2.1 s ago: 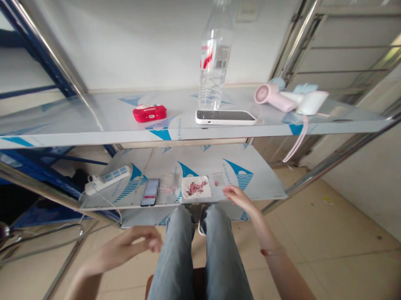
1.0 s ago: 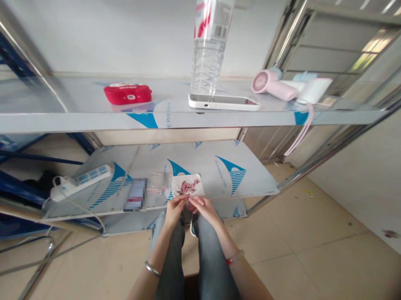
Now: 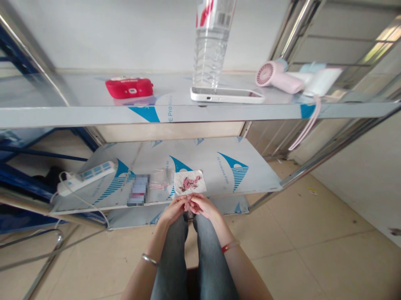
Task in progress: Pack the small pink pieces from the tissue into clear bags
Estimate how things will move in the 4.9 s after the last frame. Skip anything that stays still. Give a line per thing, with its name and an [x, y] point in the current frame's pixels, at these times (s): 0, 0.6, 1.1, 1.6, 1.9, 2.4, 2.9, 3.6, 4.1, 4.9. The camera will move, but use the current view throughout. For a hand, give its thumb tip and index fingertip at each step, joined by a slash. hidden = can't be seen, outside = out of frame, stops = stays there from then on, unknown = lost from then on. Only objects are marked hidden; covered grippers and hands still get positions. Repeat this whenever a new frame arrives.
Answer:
small clear zip bag: [188, 204] [189, 203] [186, 197] [192, 187] [192, 182] [192, 177] [192, 178] [209, 179] [210, 179] [206, 181]
handful of small pink pieces: hidden hidden hidden [193, 187] [191, 183] [189, 178] [181, 185] [175, 180] [177, 173] [184, 183]
right hand: [188, 198]/[190, 202] [187, 198]/[189, 204] [190, 197]/[190, 202] [195, 184]/[190, 183] [195, 179]/[193, 179] [186, 177]/[193, 171] [186, 177]/[198, 170] [203, 175]/[209, 173] [204, 175]/[211, 175] [204, 175]/[207, 175]

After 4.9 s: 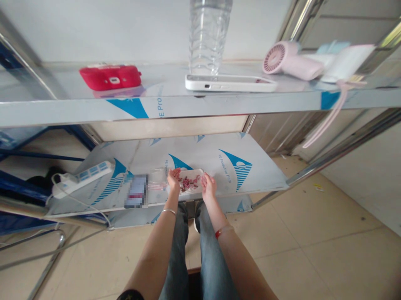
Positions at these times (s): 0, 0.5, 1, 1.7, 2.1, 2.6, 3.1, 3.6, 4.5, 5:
small clear zip bag: [207, 181] [202, 180] [187, 183] [187, 194] [186, 197] [186, 199] [186, 200] [187, 197] [190, 191] [188, 188]
left hand: [171, 170]/[179, 170] [172, 168]/[180, 168] [184, 176]/[184, 174] [186, 183]/[186, 179] [190, 186]/[188, 182] [191, 188]/[190, 183] [191, 187]/[190, 183] [190, 185]/[189, 180] [189, 182]/[184, 189] [185, 181]/[182, 186]
right hand: [205, 174]/[208, 173] [197, 174]/[204, 172] [183, 185]/[187, 176] [187, 188]/[188, 190] [191, 185]/[190, 188] [190, 187]/[187, 188] [193, 185]/[191, 190] [191, 184]/[190, 187] [195, 182]/[196, 185] [198, 181]/[197, 187]

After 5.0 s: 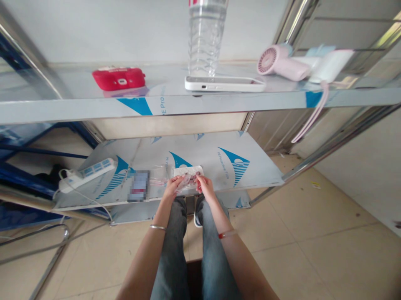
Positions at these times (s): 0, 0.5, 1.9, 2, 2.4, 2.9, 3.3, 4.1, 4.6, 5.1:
small clear zip bag: [188, 182] [188, 184] [185, 180] [186, 179] [188, 179] [189, 174] stops
left hand: [185, 176]/[182, 181] [188, 177]/[184, 183] [180, 173]/[180, 172] [181, 173]/[181, 172] [185, 176]/[185, 177] [184, 175]/[184, 178] [184, 176]/[184, 177] [185, 177]/[184, 178] [186, 177]/[187, 179] [189, 179]/[189, 181]
right hand: [197, 176]/[196, 182] [194, 177]/[194, 183] [186, 186]/[186, 188] [188, 183]/[187, 184] [193, 178]/[192, 179] [195, 178]/[195, 179] [194, 179]/[193, 180] [193, 179]/[193, 180] [195, 179]/[194, 180] [192, 180]/[192, 181]

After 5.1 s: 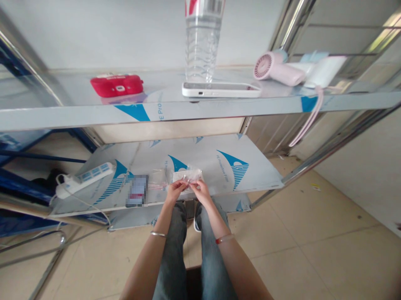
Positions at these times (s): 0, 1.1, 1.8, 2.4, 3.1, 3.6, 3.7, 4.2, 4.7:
small clear zip bag: [189, 178] [187, 187] [178, 182] [156, 182] stops
left hand: [188, 184]/[187, 185] [188, 185]/[188, 187] [178, 181]/[177, 181] [151, 186]/[149, 188] [148, 186]/[149, 187] [172, 207]/[172, 199] [179, 217]/[181, 207] [175, 224]/[179, 214] [183, 230]/[188, 226]
right hand: [190, 184]/[190, 185] [189, 186]/[188, 189] [185, 182]/[186, 190] [185, 183]/[184, 187] [188, 182]/[186, 186] [187, 189]/[186, 194] [183, 198]/[183, 204] [185, 227]/[182, 228] [184, 228]/[181, 225]

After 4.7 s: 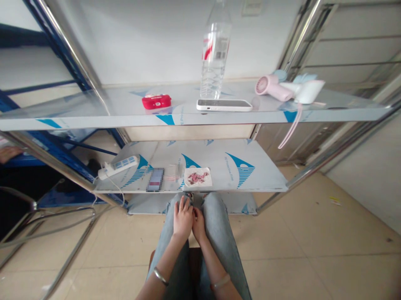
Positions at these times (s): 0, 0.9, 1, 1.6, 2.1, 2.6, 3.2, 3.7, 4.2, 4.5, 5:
left hand: [191, 211]/[195, 210] [182, 208]/[181, 202] [181, 206]/[180, 202] [185, 202]/[187, 204] [190, 197]/[191, 201] [188, 198]/[190, 201] [185, 199]/[187, 200] [188, 199]/[190, 201] [189, 198]/[189, 201] [188, 199]/[187, 197] [186, 197]/[188, 194]
right hand: [192, 212]/[189, 209] [187, 214]/[186, 210] [187, 215]/[186, 209] [192, 212]/[188, 207] [209, 201]/[217, 198] [208, 199]/[206, 200] unknown

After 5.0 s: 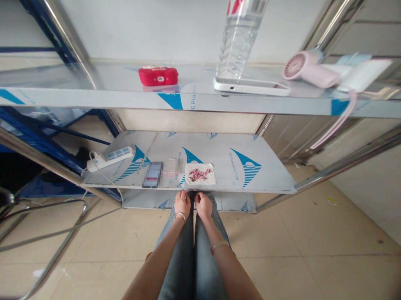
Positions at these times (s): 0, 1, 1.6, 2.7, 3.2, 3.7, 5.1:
small clear zip bag: [171, 168] [171, 168] [171, 169] [191, 189] [194, 198] [196, 203] [198, 182]
left hand: [186, 195]/[188, 192] [169, 178]/[171, 170] [166, 174]/[168, 173] [193, 203]/[196, 199] [194, 198]/[193, 207] [201, 201]/[198, 207] [196, 184]/[197, 188]
right hand: [198, 196]/[196, 197] [198, 196]/[195, 196] [204, 195]/[202, 194] [197, 202]/[193, 202] [197, 200]/[196, 207] [198, 199]/[199, 207] [200, 189]/[200, 195]

